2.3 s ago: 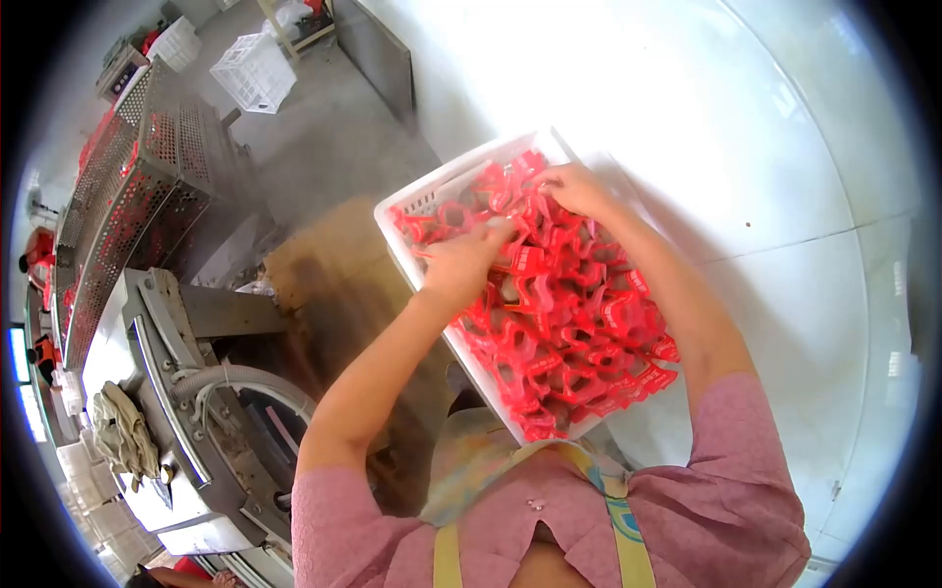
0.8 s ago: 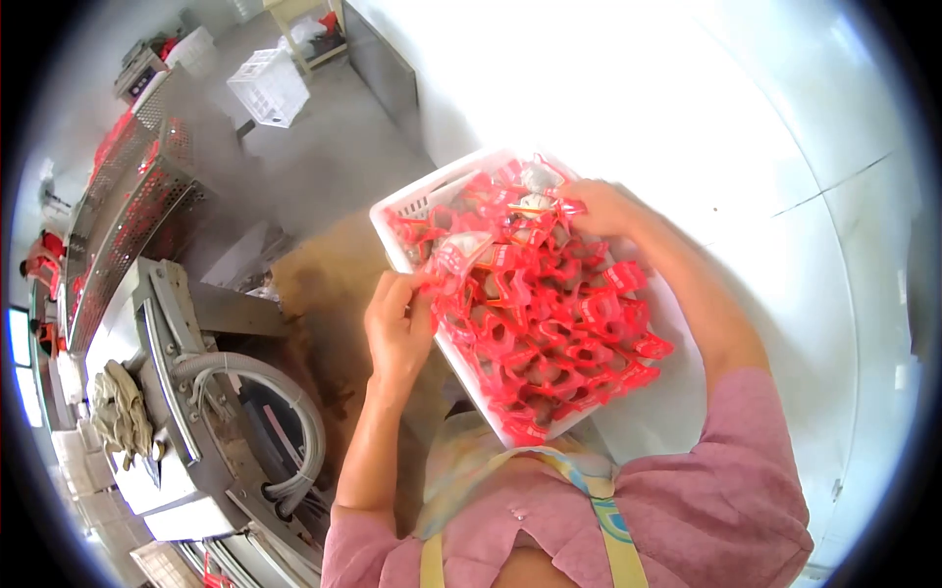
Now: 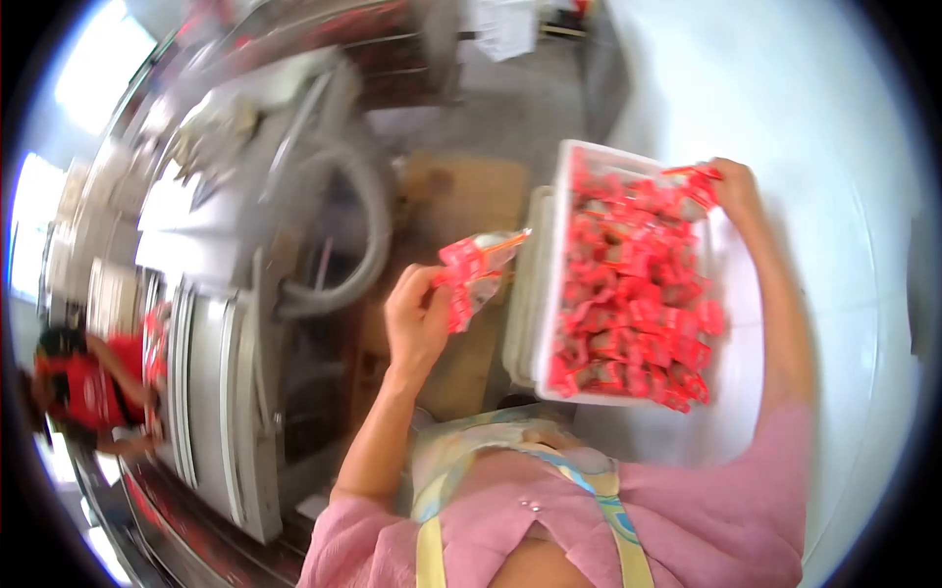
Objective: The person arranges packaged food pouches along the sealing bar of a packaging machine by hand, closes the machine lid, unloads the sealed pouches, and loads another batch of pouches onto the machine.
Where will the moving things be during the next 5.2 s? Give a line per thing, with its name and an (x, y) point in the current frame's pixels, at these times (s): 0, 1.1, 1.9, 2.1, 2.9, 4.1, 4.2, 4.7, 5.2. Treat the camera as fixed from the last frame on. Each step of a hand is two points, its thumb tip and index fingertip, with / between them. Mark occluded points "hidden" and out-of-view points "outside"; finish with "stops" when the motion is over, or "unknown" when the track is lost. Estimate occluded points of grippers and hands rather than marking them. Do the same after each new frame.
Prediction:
red-edged food pouch: (483, 253) (212, 457) (223, 455) (227, 459) (228, 482) (239, 482) (240, 483) (234, 490) (223, 495)
red-edged food pouch: (474, 273) (208, 441) stops
red-edged food pouch: (471, 298) (204, 431) (192, 444) (206, 438) stops
red-edged food pouch: (692, 184) (219, 377) (222, 373) (222, 373) (222, 373) (222, 373) (222, 373) (222, 373) (213, 391)
left hand: (445, 288)/(447, 277) (208, 450)/(198, 443) (203, 465)/(214, 465) (210, 473)/(216, 473) (220, 501)/(221, 500) (232, 507)/(230, 504) (232, 507)/(230, 503) (220, 513)/(212, 510) (212, 502)/(209, 499)
right hand: (710, 177)/(707, 175) (194, 376)/(194, 371) (173, 449)/(175, 446) (189, 459)/(199, 456) (213, 488)/(216, 486) (224, 487)/(228, 481) (221, 486)/(226, 481) (220, 490)/(228, 483) (179, 436)/(177, 433)

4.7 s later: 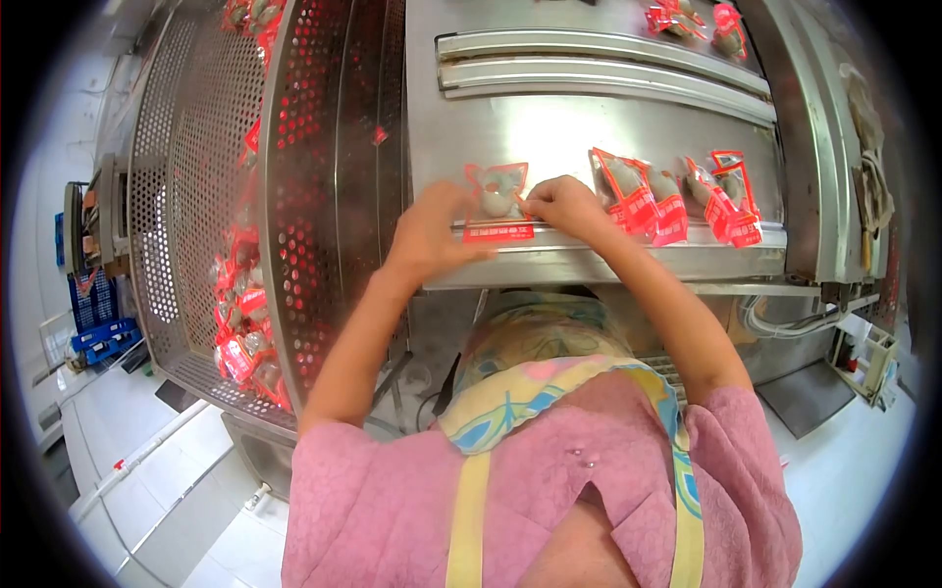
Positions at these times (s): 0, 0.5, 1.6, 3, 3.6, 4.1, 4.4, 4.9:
red-edged food pouch: (624, 188) (624, 188) (581, 177) (572, 203) (557, 202) stops
red-edged food pouch: (665, 203) (665, 203) (665, 203) (665, 203) (674, 157) (635, 172) (633, 184) (638, 197)
red-edged food pouch: (704, 191) (692, 185) (708, 164) stops
left hand: (476, 226)/(471, 203) (526, 233)/(522, 216) (569, 205)/(559, 179) (601, 243)/(592, 224) (674, 181)/(663, 178) (613, 194)/(607, 169) (615, 202)/(605, 172) (643, 214)/(648, 189)
right hand: (520, 204)/(534, 211) (693, 193)/(691, 177) (617, 202)/(625, 209) (665, 232)/(666, 223) (687, 185)/(684, 202) (659, 206)/(669, 209) (663, 204)/(668, 212) (664, 215)/(666, 218)

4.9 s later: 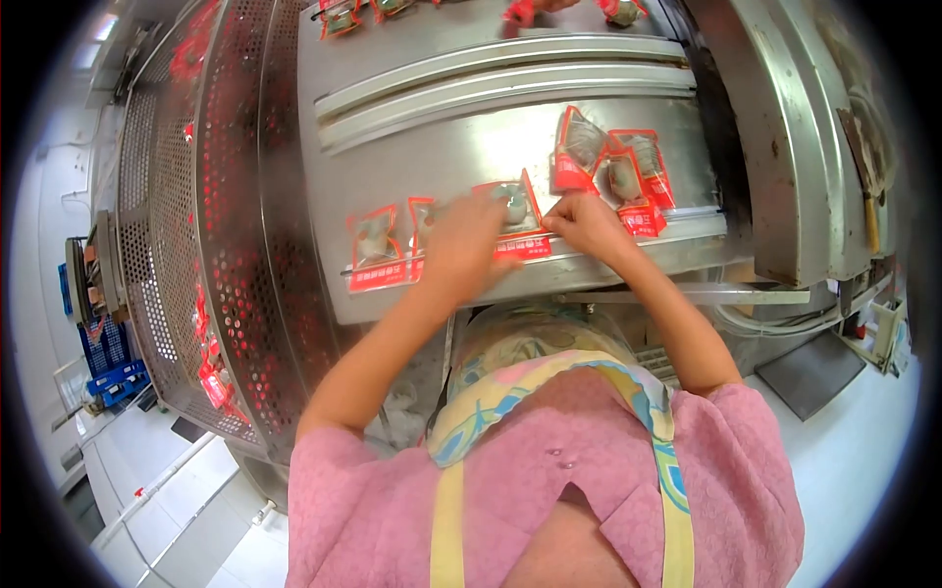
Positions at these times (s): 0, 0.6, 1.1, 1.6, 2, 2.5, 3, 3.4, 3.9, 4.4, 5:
red-edged food pouch: (578, 148) (585, 153) (594, 152) (583, 184) (579, 189) (583, 208) stops
red-edged food pouch: (627, 188) (627, 188) (627, 188) (627, 188) (627, 188) (627, 188) (639, 171) (634, 175) (654, 192) (642, 178) (650, 186)
left hand: (503, 236)/(502, 209) (569, 161)/(541, 145) (598, 170)/(587, 175) (558, 213)/(544, 192) (553, 219)/(537, 194) (553, 202)/(544, 171) (586, 253)/(600, 242) (614, 250)/(613, 230) (651, 196)/(649, 203) (628, 198)/(616, 177) (630, 199)/(616, 173)
right hand: (548, 226)/(557, 228) (619, 193)/(617, 181) (605, 174)/(603, 182) (609, 209)/(614, 209) (607, 209)/(612, 208) (609, 213)/(614, 214) (680, 187)/(687, 176) (668, 190)/(674, 187) (679, 179)/(680, 208) (664, 190)/(671, 194) (671, 204)/(680, 206)

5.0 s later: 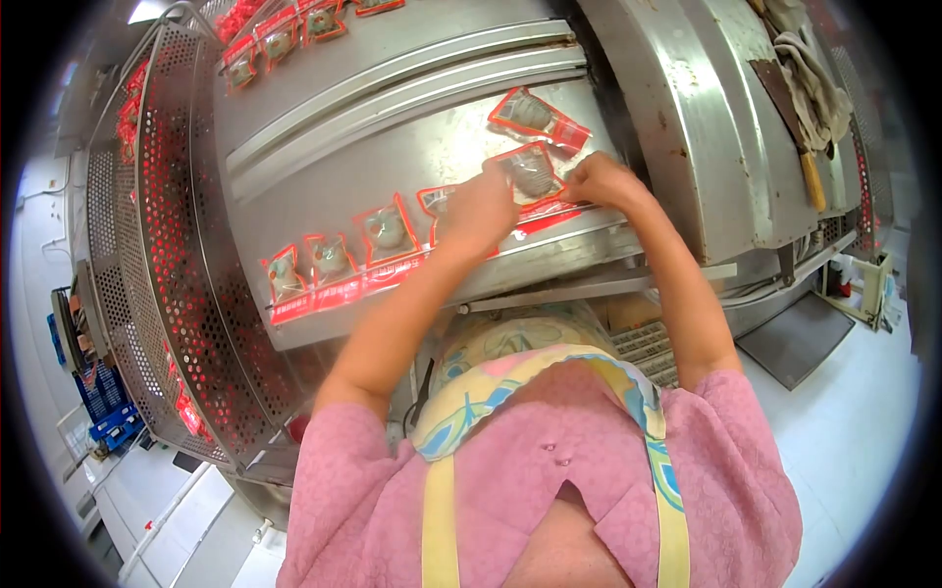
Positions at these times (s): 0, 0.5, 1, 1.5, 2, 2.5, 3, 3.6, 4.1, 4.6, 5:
red-edged food pouch: (536, 182) (581, 179) (587, 175) (589, 177) (590, 181) stops
red-edged food pouch: (536, 119) (536, 119) (536, 119) (536, 119) (536, 119) (523, 119) (533, 146) (536, 170) (520, 176) (526, 196) (522, 197)
left hand: (512, 201)/(496, 175) (547, 185)/(540, 171) (582, 224)/(588, 213) (597, 233)/(607, 223) (605, 237)/(618, 223) (568, 173)/(552, 159) (516, 141)/(522, 149) (535, 191)/(525, 178) (501, 203)/(483, 180) (495, 201)/(488, 181) (539, 244)/(562, 233)
right hand: (565, 197)/(578, 197) (613, 185)/(614, 178) (614, 176)/(615, 174) (614, 178)/(615, 168) (619, 164)/(617, 164) (568, 106)/(578, 107) (554, 109)/(571, 152) (567, 189)/(571, 194) (560, 188)/(563, 178) (564, 199)/(573, 191) (594, 231)/(596, 223)

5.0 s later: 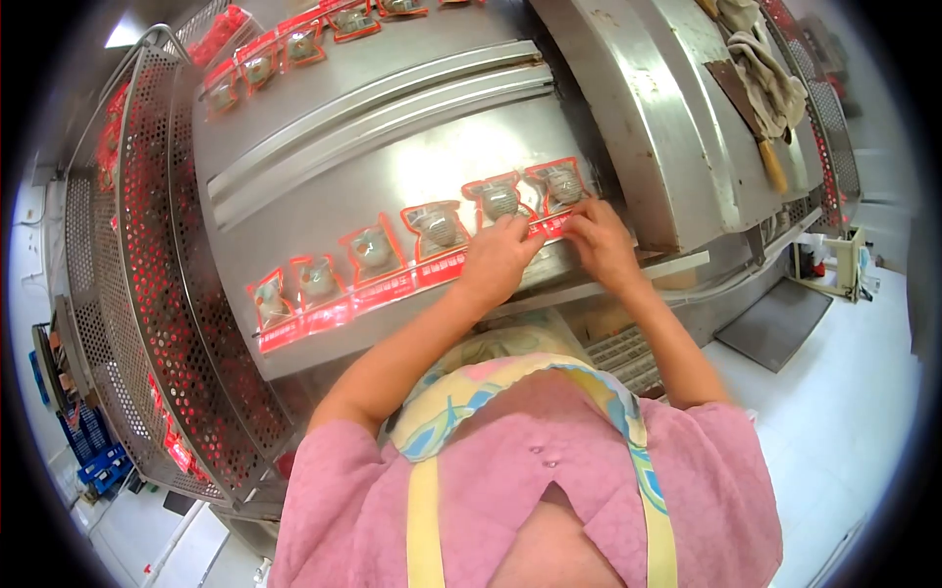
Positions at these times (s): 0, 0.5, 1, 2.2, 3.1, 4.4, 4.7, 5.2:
steel machine lid with handle: (695, 106) (695, 106) (695, 106) (695, 106) (710, 66) (588, 43) (436, 91) (368, 137)
left hand: (521, 251)/(541, 239) (523, 255)/(543, 245) (480, 292)/(477, 264) (745, 288)/(740, 286) (784, 274)/(790, 238) (703, 520)/(644, 528) (454, 501)/(417, 486) (372, 414)/(357, 413)
right hand: (571, 234)/(572, 226) (573, 245)/(572, 229) (534, 267)/(532, 242) (768, 312)/(772, 307) (809, 216)/(810, 210) (814, 349)/(824, 346) (650, 405)/(666, 381) (524, 379)/(538, 362)

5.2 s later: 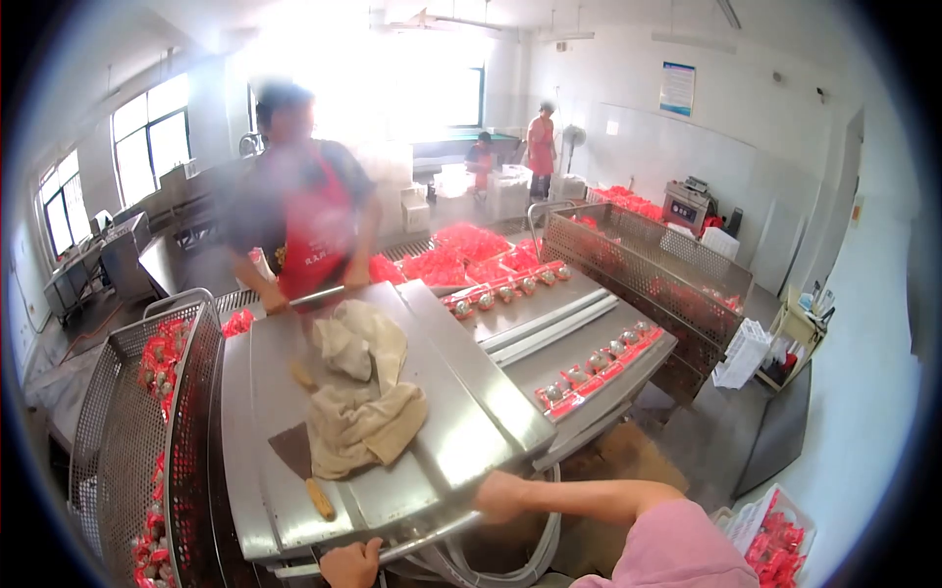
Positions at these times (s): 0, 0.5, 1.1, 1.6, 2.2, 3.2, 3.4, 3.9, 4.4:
steel machine lid with handle: (368, 415) (381, 415) (395, 375) stops
bunch of vacuum-sealed red pouches: (598, 365) (598, 365) (598, 365) (598, 365) (610, 349) (664, 271) (692, 247) (678, 271) (687, 258)
left hand: (375, 548)/(362, 556) (372, 535)/(364, 536) (617, 422)/(610, 405) (584, 374)/(558, 366) (604, 352)/(583, 344) (655, 277)/(648, 276) (688, 254)/(681, 256) (662, 282)/(652, 274) (692, 267)/(686, 256)
right hand: (487, 520)/(494, 508) (482, 519)/(487, 503) (662, 285)/(656, 266) (660, 341)/(665, 318) (622, 324)/(622, 313) (667, 257)/(655, 261) (693, 244)/(684, 247) (682, 280)/(682, 274) (675, 281)/(677, 274)

